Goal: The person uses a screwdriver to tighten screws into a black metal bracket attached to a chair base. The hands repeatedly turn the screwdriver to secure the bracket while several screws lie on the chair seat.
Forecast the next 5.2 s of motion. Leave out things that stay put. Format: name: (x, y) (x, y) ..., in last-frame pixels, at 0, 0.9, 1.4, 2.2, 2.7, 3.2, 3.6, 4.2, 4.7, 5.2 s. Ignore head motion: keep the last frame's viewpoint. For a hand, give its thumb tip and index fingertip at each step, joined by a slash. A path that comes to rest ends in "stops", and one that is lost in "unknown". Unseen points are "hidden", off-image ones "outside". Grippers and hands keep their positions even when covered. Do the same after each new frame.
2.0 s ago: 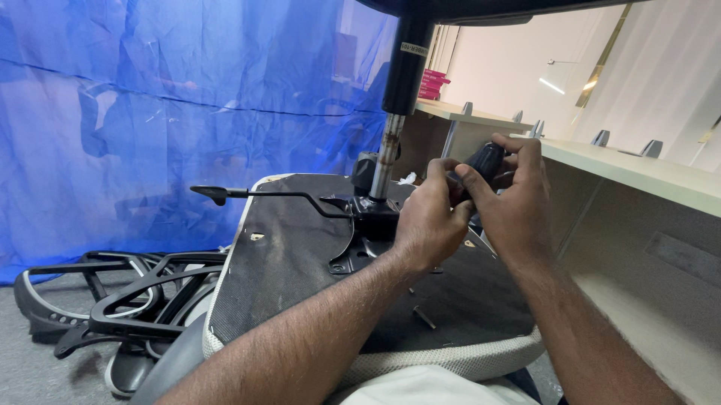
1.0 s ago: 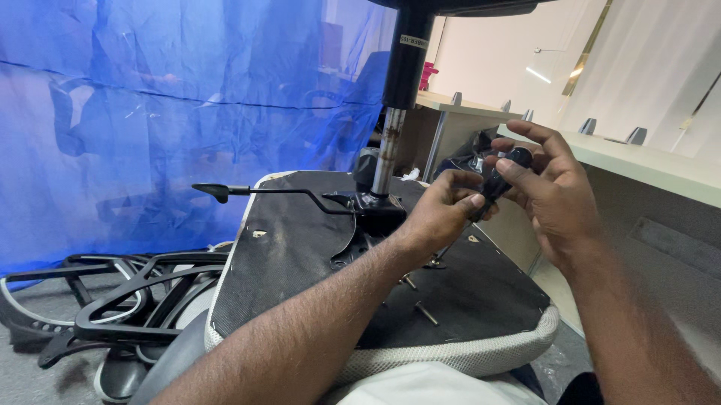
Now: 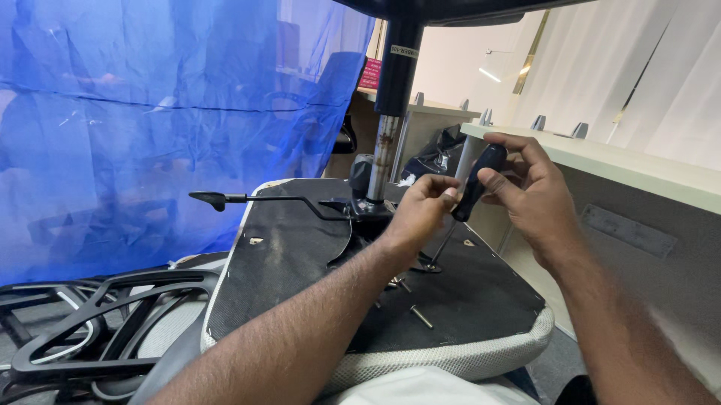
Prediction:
left hand: (452, 191)/(455, 185) (471, 203)/(451, 173) (472, 204)/(452, 177) (459, 196)/(451, 177) (458, 191)/(460, 177) (453, 191)/(449, 181) (455, 178)/(442, 170) (479, 201)/(455, 166) (467, 200)/(448, 178) (466, 196)/(459, 184)
right hand: (482, 171)/(485, 139) (455, 162)/(487, 142) (454, 160)/(493, 143) (485, 163)/(496, 129) (498, 166)/(489, 134) (494, 170)/(490, 138) (476, 172)/(490, 140) (463, 163)/(485, 135) (449, 162)/(481, 136) (469, 171)/(481, 132)

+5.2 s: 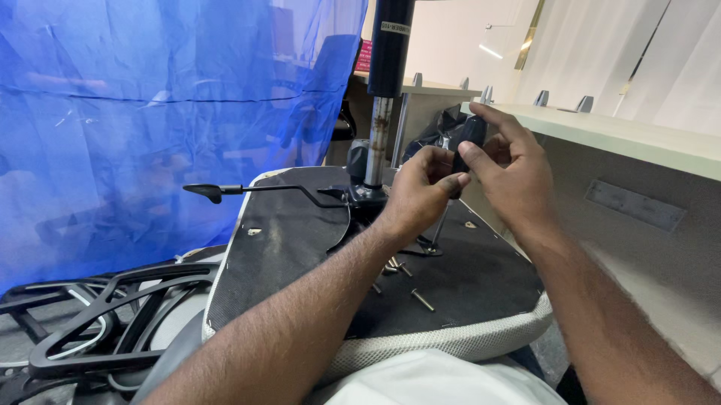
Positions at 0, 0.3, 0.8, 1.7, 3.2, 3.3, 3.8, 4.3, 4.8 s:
left hand: (462, 175)/(454, 163) (458, 169)/(463, 164) (451, 168)/(468, 174) (471, 176)/(456, 155) (457, 170)/(465, 167) (452, 171)/(465, 171) (451, 172)/(468, 172) (447, 165)/(453, 162) (462, 181)/(446, 149)
right hand: (463, 149)/(474, 106) (477, 146)/(485, 100) (478, 158)/(465, 114) (459, 152)/(483, 114) (487, 154)/(502, 101) (494, 146)/(501, 100) (489, 150)/(473, 111) (462, 154)/(476, 117) (453, 148)/(486, 117)

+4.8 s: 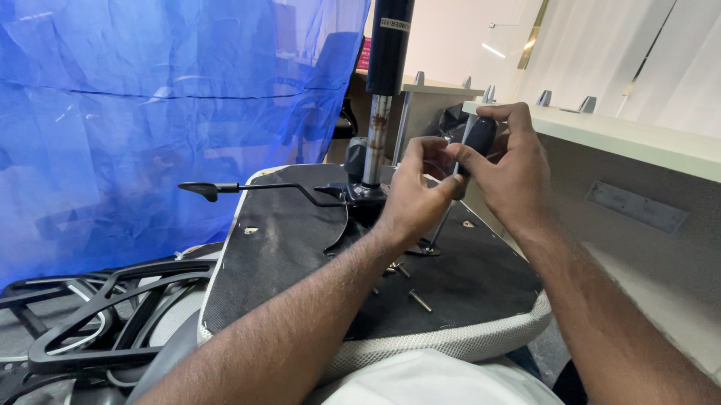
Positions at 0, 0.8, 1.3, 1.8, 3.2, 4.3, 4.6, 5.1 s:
left hand: (458, 180)/(443, 147) (467, 181)/(450, 154) (452, 172)/(448, 155) (452, 172)/(463, 163) (459, 179)/(440, 138) (453, 171)/(454, 156) (448, 169)/(456, 159) (445, 169)/(455, 162)
right hand: (449, 146)/(483, 115) (445, 160)/(486, 112) (453, 168)/(492, 102) (474, 151)/(459, 110) (437, 139)/(478, 108) (478, 141)/(494, 96) (478, 147)/(473, 107) (478, 149)/(464, 111)

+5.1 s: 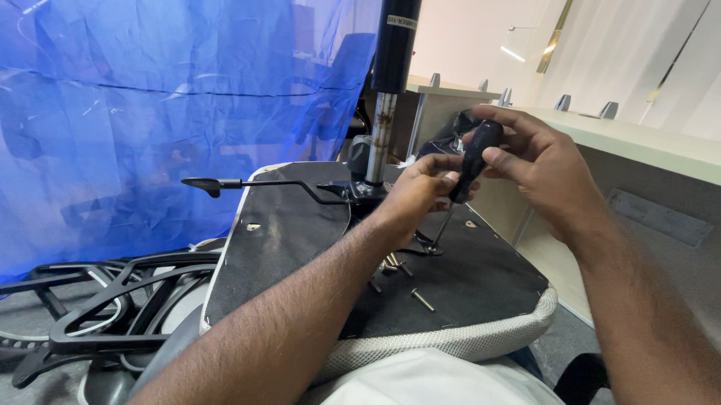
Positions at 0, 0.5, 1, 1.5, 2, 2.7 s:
left hand: (454, 171)/(465, 164) (468, 167)/(459, 168) (481, 176)/(458, 164) (479, 188)/(457, 166) (473, 182)/(459, 160) (466, 176)/(469, 160)
right hand: (487, 152)/(474, 113) (480, 147)/(470, 112) (477, 149)/(471, 116) (458, 148)/(487, 118) (470, 142)/(497, 117) (473, 164)/(501, 111)

